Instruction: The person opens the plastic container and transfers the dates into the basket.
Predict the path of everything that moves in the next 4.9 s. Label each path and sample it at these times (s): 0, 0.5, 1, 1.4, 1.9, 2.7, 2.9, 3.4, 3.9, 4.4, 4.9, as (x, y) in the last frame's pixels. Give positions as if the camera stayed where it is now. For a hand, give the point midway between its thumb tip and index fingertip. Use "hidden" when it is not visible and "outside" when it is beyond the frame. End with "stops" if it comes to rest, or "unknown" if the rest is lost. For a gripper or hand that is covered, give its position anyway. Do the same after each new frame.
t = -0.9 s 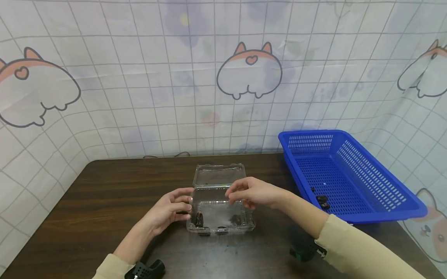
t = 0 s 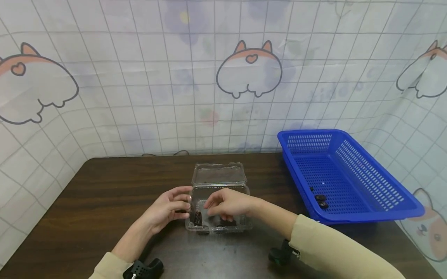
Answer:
dark brown date: (198, 219) (198, 219) (198, 219) (198, 219) (199, 219) (199, 217) (201, 216) (209, 208) (222, 199) (236, 191) (259, 181)
right hand: (207, 209) (202, 212) (201, 213) (201, 213) (199, 213) (200, 210) (202, 208) (211, 201) (222, 192) (235, 185) (259, 176)

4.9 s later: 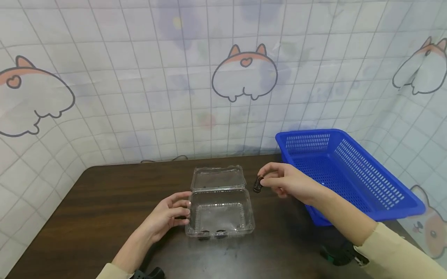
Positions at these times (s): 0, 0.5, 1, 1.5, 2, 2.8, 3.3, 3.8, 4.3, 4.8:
dark brown date: (258, 184) (277, 181) (297, 178) (309, 179) (314, 185) hidden hidden hidden hidden hidden
right hand: (257, 179) (275, 176) (294, 173) (306, 174) (310, 178) (312, 182) (306, 177) (297, 170) (282, 168) (263, 173)

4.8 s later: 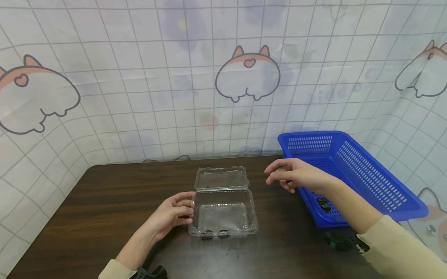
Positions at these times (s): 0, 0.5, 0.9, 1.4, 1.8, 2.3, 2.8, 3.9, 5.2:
dark brown date: (224, 234) (224, 234) (224, 234) (224, 234) (224, 234) (224, 234) (224, 234) (223, 234) (218, 215)
right hand: (266, 173) (253, 180) (246, 187) (236, 196) (229, 203) (224, 209) (222, 214) (223, 225) (218, 212)

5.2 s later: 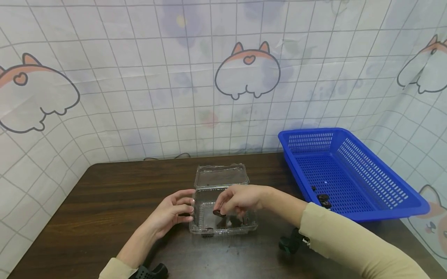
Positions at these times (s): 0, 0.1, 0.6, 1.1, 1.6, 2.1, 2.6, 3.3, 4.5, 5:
dark brown date: (219, 213) (219, 210) (228, 199) (245, 187) (259, 178) (273, 171) (290, 167) (319, 172) hidden hidden
right hand: (218, 210) (218, 207) (227, 196) (243, 185) (256, 176) (269, 168) (286, 165) (315, 170) (317, 176) (304, 172)

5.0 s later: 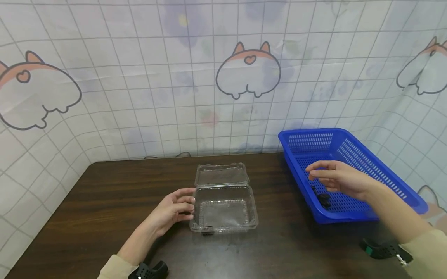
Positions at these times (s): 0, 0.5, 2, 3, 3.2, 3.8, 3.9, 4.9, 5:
right hand: (304, 171) (285, 168) (231, 194) (215, 208) (214, 211) (212, 214) (211, 215) (207, 220) (207, 221)

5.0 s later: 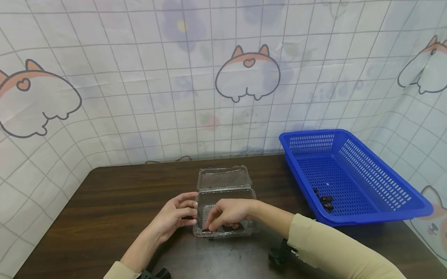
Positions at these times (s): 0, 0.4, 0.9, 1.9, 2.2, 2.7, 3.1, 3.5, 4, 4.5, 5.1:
dark reddish-brown date: (207, 233) (208, 233) (208, 232) (211, 223) (216, 209) (232, 192) (245, 184) (258, 180) (278, 174) (300, 177) (320, 181)
right hand: (208, 225) (208, 226) (207, 227) (211, 217) (216, 205) (232, 188) (245, 181) (258, 177) (276, 171) (296, 173) (317, 177)

